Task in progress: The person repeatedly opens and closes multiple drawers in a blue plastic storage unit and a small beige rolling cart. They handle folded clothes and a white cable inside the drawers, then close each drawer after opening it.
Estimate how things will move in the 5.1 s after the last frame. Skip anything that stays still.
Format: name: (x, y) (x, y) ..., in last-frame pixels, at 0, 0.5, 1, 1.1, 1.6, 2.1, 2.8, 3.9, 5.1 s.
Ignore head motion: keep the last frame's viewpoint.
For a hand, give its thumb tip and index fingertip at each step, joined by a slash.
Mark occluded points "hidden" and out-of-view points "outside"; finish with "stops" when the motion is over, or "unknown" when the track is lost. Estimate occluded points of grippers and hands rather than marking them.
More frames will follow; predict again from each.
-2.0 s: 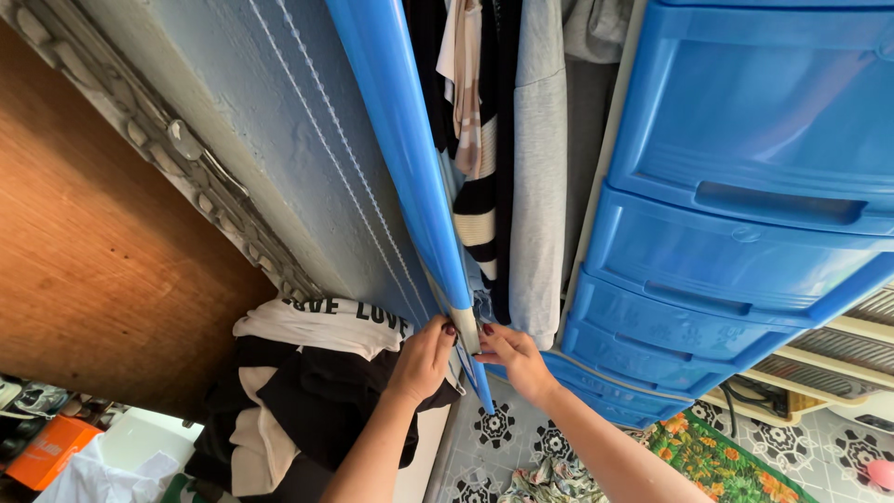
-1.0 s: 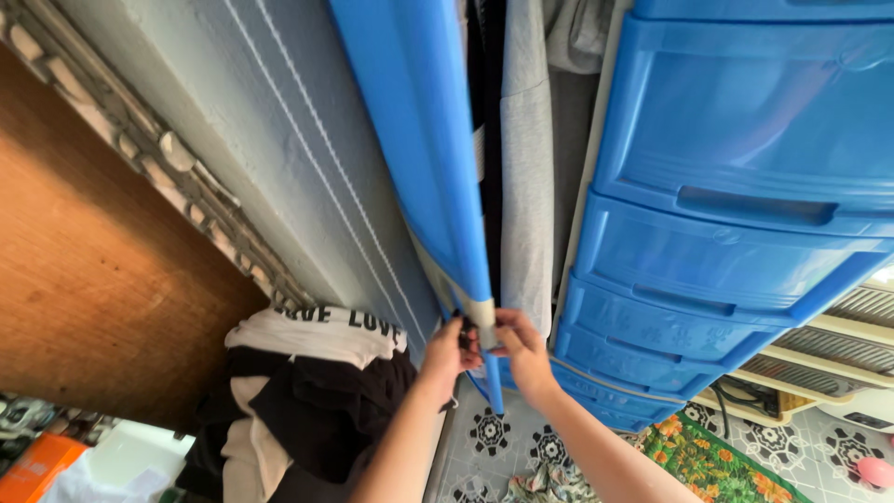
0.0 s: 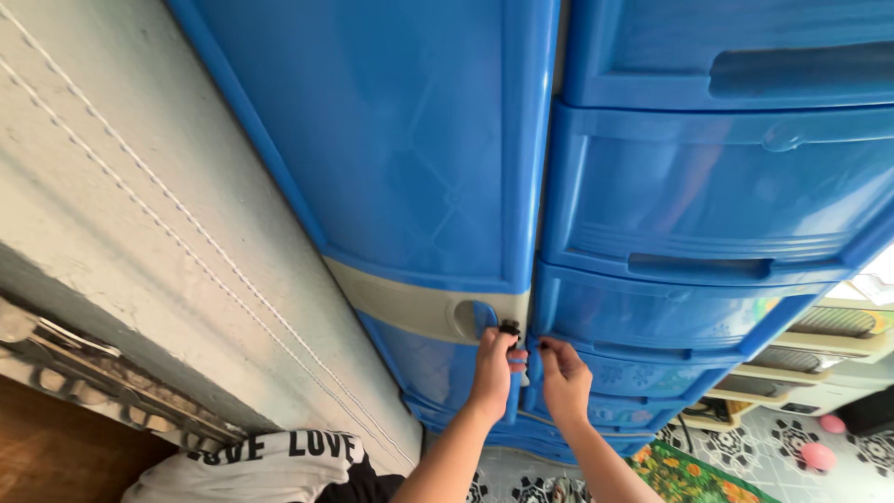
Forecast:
blue wardrobe door: (412, 210) (413, 203) (413, 205) (408, 202) (418, 191) (391, 188) (415, 193) (343, 310) (402, 212)
left hand: (509, 334)/(514, 336) (517, 342)/(507, 332) (513, 332)/(497, 325) (516, 332)/(495, 323) (521, 362)/(508, 349) (555, 265)/(496, 182) (513, 339)/(480, 322) (426, 447)/(387, 396) (510, 349)/(465, 323)
right hand: (544, 349)/(540, 340) (520, 319)/(502, 328) (544, 340)/(542, 343) (522, 308)/(521, 296) (508, 268)/(526, 261) (557, 20)/(587, 105) (514, 202)/(535, 225) (482, 457)/(466, 414) (573, 350)/(560, 346)

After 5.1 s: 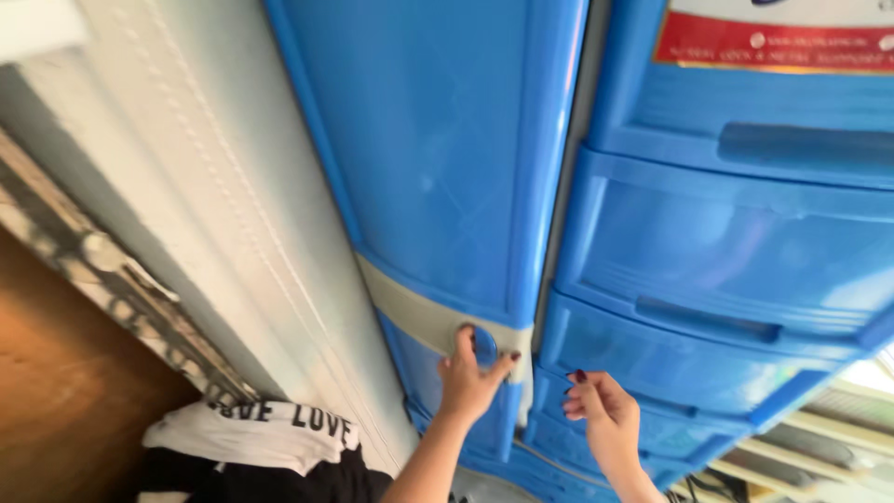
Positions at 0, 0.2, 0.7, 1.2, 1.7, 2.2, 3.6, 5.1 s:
blue wardrobe door: (440, 217) (449, 212) (449, 209) (456, 212) (448, 213) (422, 260) (443, 227) (454, 219)
left hand: (516, 358)/(479, 328) (525, 341)/(487, 318) (522, 339)/(489, 315) (532, 344)/(490, 315) (534, 348)/(494, 318) (492, 408)/(437, 362) (517, 379)/(475, 330) (534, 374)/(502, 317)
right hand: (577, 374)/(566, 370) (538, 364)/(534, 344) (516, 343)/(532, 321) (512, 165)/(526, 149) (523, 165)/(525, 161) (535, 390)/(530, 370) (554, 367)/(543, 359) (569, 312)/(547, 280)

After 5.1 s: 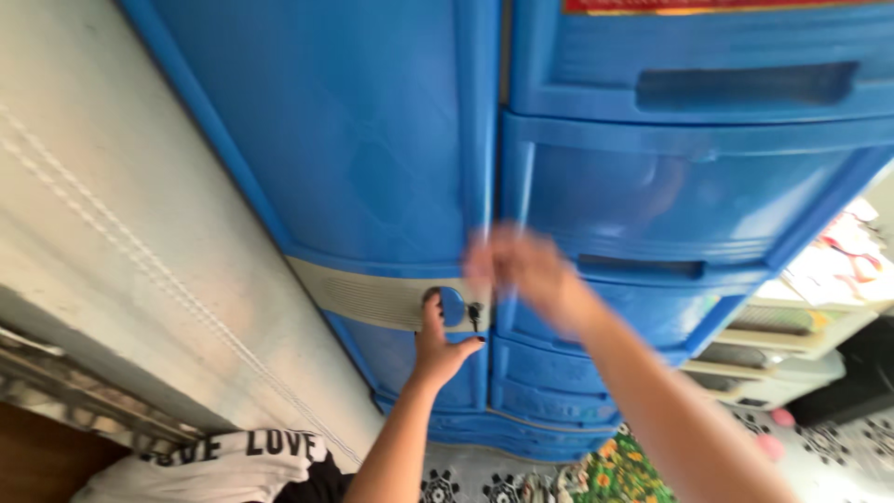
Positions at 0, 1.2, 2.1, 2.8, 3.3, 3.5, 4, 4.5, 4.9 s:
blue drawer of white bras: (636, 314) (614, 446) (628, 312) (614, 308) stops
blue drawer of dark clothes: (559, 370) (559, 370) (559, 370) (635, 349) (600, 463) (601, 462) (586, 362) (576, 372) (576, 372)
left hand: (483, 339)/(443, 288) (452, 398)/(471, 385) (615, 307)/(632, 277) (615, 361)/(627, 327) (590, 488)/(602, 456) (589, 479)/(603, 449) (576, 387)/(585, 355) (573, 433)/(576, 399) (553, 453)/(549, 411)
right hand: (502, 276)/(477, 246) (591, 476)/(582, 455) (604, 354)/(587, 348) (582, 397)/(570, 389) (582, 493)/(568, 494) (579, 484)/(553, 479) (591, 367)/(569, 366) (578, 410)/(566, 411) (564, 404)/(558, 400)

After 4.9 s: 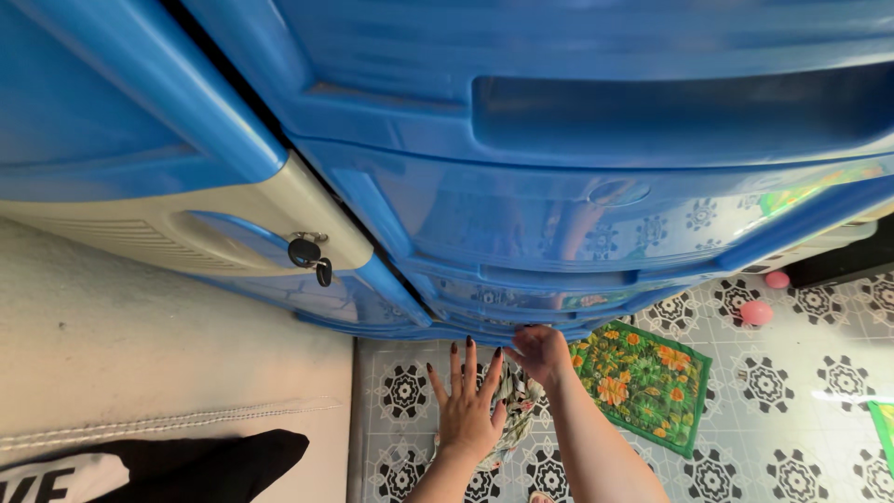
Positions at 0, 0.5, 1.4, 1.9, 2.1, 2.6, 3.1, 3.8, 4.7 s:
blue drawer of small pale items: (629, 49) (629, 49) (629, 49) (629, 49) (629, 49) outside (828, 382) outside hidden
blue drawer of white bras: (566, 221) (566, 221) (566, 221) (566, 221) (566, 221) (566, 221) (566, 221) (566, 221) (594, 225)
blue drawer of maroon and white clothes: (517, 320) (537, 338) (530, 329) (510, 345) stops
left hand: (502, 402)/(497, 352) (516, 401)/(484, 348) (517, 353)/(500, 317) (511, 360)/(496, 338) (515, 361)/(508, 335) (548, 428)/(492, 245) unknown
right hand: (526, 329)/(521, 323) (541, 355)/(534, 341) (545, 336)/(527, 329) (521, 360)/(513, 343) (535, 386)/(521, 342) (726, 101)/(614, 102) outside (760, 123)/(631, 114) (568, 273)/(540, 260)

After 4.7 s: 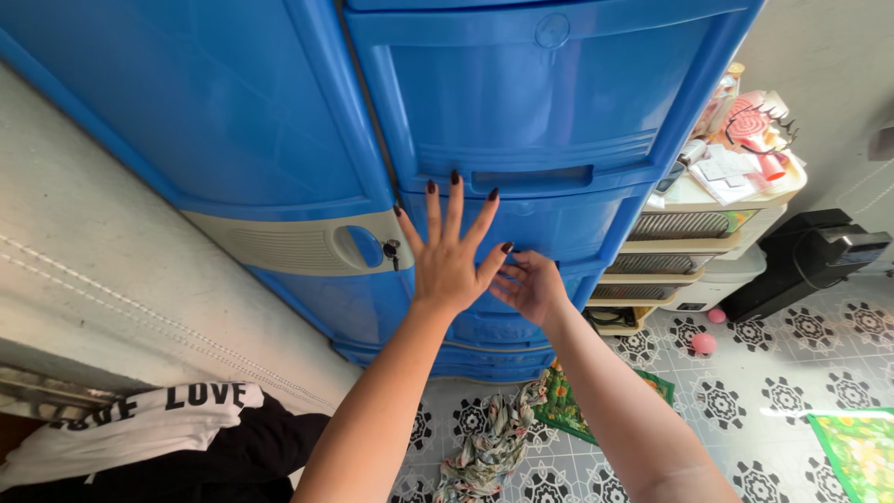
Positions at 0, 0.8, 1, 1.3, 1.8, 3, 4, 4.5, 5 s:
blue drawer of white bras: (531, 235) (543, 361) (527, 358) (515, 307) (522, 237) stops
blue drawer of dark clothes: (496, 324) (496, 324) (496, 324) (496, 324) (496, 324) (508, 298) (528, 385) (516, 324) (513, 285)
left hand: (505, 246)/(495, 197) (513, 355)/(502, 336) (499, 327)/(494, 327) (496, 270)/(497, 251) (501, 224)/(491, 189) (487, 353)/(493, 333) (499, 364)/(492, 357) (494, 305)/(487, 292) (503, 318)/(501, 296)
right hand: (518, 256)/(504, 255) (531, 435)/(524, 405) (531, 340)/(538, 321) (528, 276)/(532, 257) (534, 243)/(560, 205) (522, 315)/(515, 314) (527, 408)/(524, 396) (527, 342)/(516, 315) (525, 317)/(528, 292)

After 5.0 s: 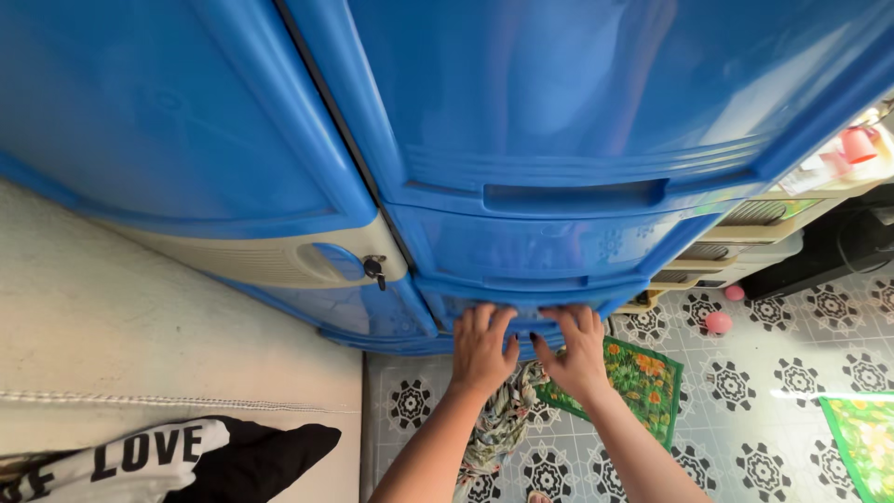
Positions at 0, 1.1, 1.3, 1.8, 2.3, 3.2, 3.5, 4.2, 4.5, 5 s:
blue drawer of maroon and white clothes: (524, 331) (523, 326) (518, 325) (539, 354) (533, 406) (569, 276) stops
wide blue drawer: (433, 347) (433, 347) (433, 347) (433, 347) (433, 347) (433, 347) (433, 347) (386, 314) (367, 317) (392, 333)
left hand: (512, 338)/(511, 312) (493, 426)/(481, 394) (496, 427)/(483, 396) (495, 406)/(464, 382) (505, 405)/(493, 402) (462, 365)/(463, 362) (455, 411)/(454, 408) (438, 397)/(435, 385) (435, 397)/(433, 385) (416, 386)/(394, 391)
right hand: (539, 339)/(545, 312) (517, 341)/(514, 336) (524, 335)/(520, 331) (530, 370)/(529, 364) (528, 424)/(517, 420) (543, 346)/(537, 338) (495, 358)/(489, 357) (472, 322)/(467, 322) (463, 320)/(456, 318) (468, 362)/(455, 363)

